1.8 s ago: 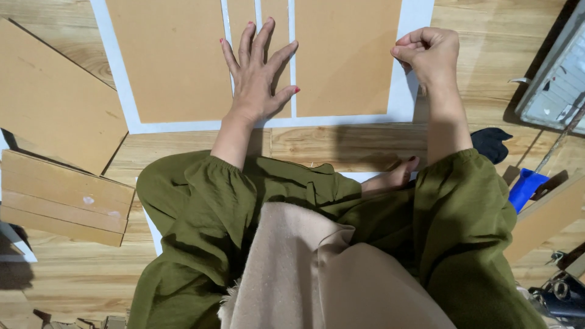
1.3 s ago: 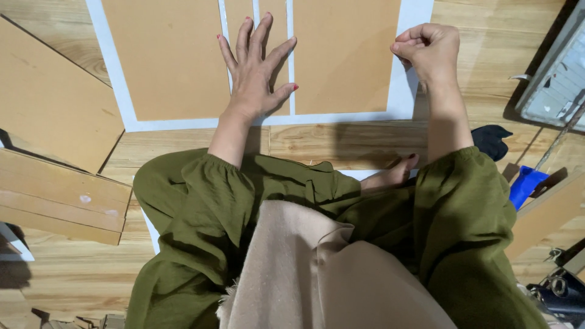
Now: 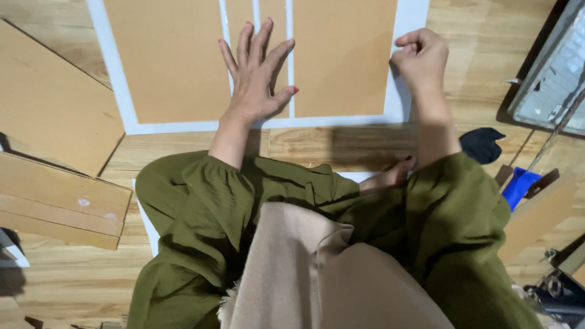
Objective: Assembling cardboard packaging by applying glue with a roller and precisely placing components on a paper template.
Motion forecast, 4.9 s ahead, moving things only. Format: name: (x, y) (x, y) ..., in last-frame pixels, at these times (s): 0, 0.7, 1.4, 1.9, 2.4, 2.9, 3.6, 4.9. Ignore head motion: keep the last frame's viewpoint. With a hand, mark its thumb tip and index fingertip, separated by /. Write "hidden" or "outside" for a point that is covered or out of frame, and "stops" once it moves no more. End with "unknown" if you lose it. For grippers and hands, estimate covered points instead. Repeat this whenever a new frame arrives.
white and black cover sheet with cardboard panels: (261, 50) (261, 50) (261, 50) (261, 50) (261, 50) (267, 44) (286, 55) (238, 6)
left hand: (302, 86)/(293, 41) (244, 62)/(232, 30) (283, 38)/outside (288, 32)/outside (300, 60)/(279, 17) (166, 58)/(121, 51) (131, 47)/(126, 46) outside
right hand: (403, 53)/(400, 45) (337, 70)/(347, 44) (294, 49)/(317, 1) (299, 51)/(329, 11) (357, 59)/(392, 32) (412, 53)/(451, 47) (456, 67)/(472, 64) (487, 48)/(501, 54)

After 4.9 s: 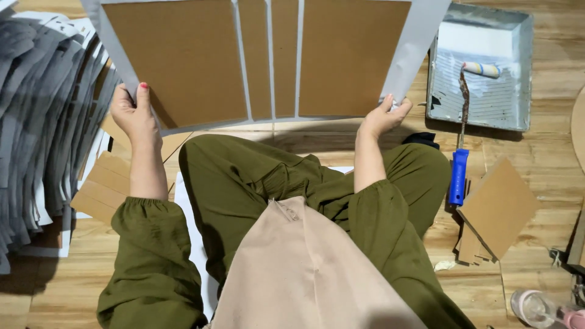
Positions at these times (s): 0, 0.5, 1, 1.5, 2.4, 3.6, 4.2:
white and black cover sheet with cardboard panels: (270, 55) (279, 81) (289, 112) (290, 115) (290, 115) (290, 115) (289, 126)
left hand: (145, 82)/(142, 90) (173, 97)/(167, 95) (285, 124)/(281, 105) (288, 130)/(284, 111) (294, 119)/(285, 106) (310, 123)/(300, 103) (267, 104)/(262, 85)
right hand: (391, 94)/(400, 96) (395, 107)/(405, 103) (306, 125)/(320, 104) (295, 133)/(307, 113) (314, 113)/(330, 96) (301, 95)/(311, 75) (366, 95)/(388, 88)

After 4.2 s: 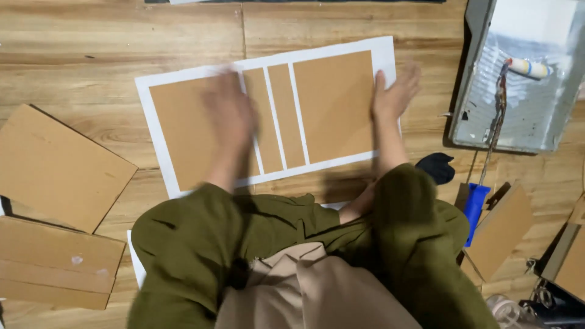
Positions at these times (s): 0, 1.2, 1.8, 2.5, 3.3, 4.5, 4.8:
white and black cover sheet with cardboard panels: (274, 117) (322, 79) (325, 111) stops
small black cloth: (436, 167) (436, 167) (411, 160) (229, 174) (284, 153) (235, 84) (382, 80)
left hand: (244, 101)/(232, 72) (176, 169)/(181, 150) (235, 155)/(216, 112) (225, 167)/(218, 112) (231, 182)/(219, 111) (234, 185)/(221, 110) (233, 187)/(217, 110)
right hand: (381, 73)/(413, 63) (515, 113)/(512, 100) (422, 160)/(422, 149) (236, 171)/(233, 161) (290, 151)/(288, 144) (243, 85)/(234, 77) (377, 66)/(380, 64)

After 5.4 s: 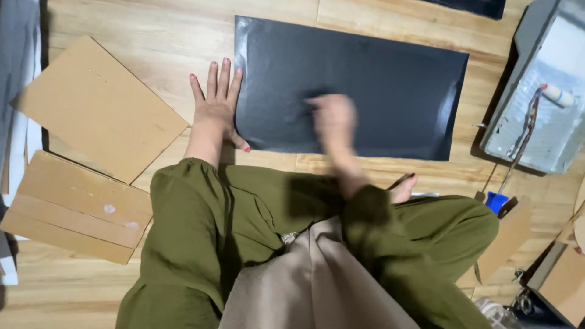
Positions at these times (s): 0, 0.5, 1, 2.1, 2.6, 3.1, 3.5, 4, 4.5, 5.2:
white and black cover sheet with cardboard panels: (347, 91) (347, 91) (347, 91) (347, 91) (347, 91) (358, 61) (363, 64) (362, 69) (443, 155) (339, 87)
small black cloth: (315, 108) (256, 140) (426, 147) (433, 103) hidden hidden hidden hidden hidden hidden
left hand: (246, 151)/(237, 69) (247, 149)/(240, 69) (247, 146)/(237, 64) (238, 147)/(222, 64) (238, 137)/(230, 98) (229, 108)/(231, 99) (231, 113)/(233, 102) (228, 120)/(232, 108) (194, 96)/(189, 89) (232, 95)/(200, 87)
right hand: (321, 109)/(311, 102) (258, 139)/(254, 137) (430, 146)/(433, 139) (435, 99)/(442, 92) (459, 128)/(458, 127) (434, 108)/(440, 115) (429, 112)/(437, 117) (436, 111)/(433, 116) outside (420, 114)/(435, 110)

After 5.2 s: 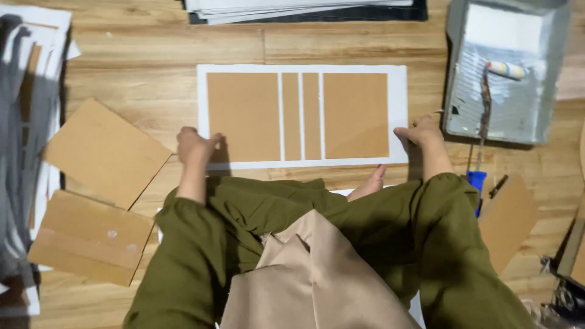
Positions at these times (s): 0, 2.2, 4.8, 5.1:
white and black cover sheet with cardboard panels: (302, 116) outside hidden hidden
brown cardboard panel: (107, 154) (107, 154) (98, 162) (96, 168)
brown cardboard panel: (507, 219) hidden (417, 169) (303, 102)
left hand: (220, 137)/(196, 135) outside (65, 201)/(52, 202) (67, 205)/(67, 205)
right hand: (395, 131)/(414, 126) (311, 144)/(315, 125) (415, 106)/(418, 97) (345, 97)/(354, 82)

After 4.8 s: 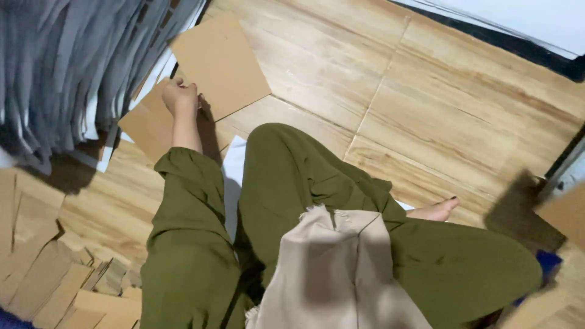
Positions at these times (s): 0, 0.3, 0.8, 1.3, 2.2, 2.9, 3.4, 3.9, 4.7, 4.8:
brown cardboard panel: (220, 66) (218, 69) (310, 40) (417, 99) (428, 99) stops
brown cardboard panel: (565, 215) (464, 100) (431, 105) hidden hidden hidden hidden hidden hidden hidden
glue roller with blue handle: (547, 265) (547, 265) (547, 265) outside outside (512, 184) (443, 132) (437, 193) (415, 151) (412, 124)
left hand: (189, 84)/(178, 80) (190, 89)/(190, 89) (267, 61)/(268, 60) (384, 103)/(373, 86) (394, 148)/(386, 108) (395, 147)/(389, 110) (390, 149)/(389, 115) (390, 149)/(389, 116) (388, 148)/(382, 131) (386, 147)/(383, 133)
right hand: (582, 157)/outside (501, 115)/(519, 105) outside (571, 258)/outside outside (516, 248)/(510, 208) (443, 177)/(444, 151) (437, 246)/(439, 218) (420, 201)/(419, 171) (417, 170)/(416, 142)

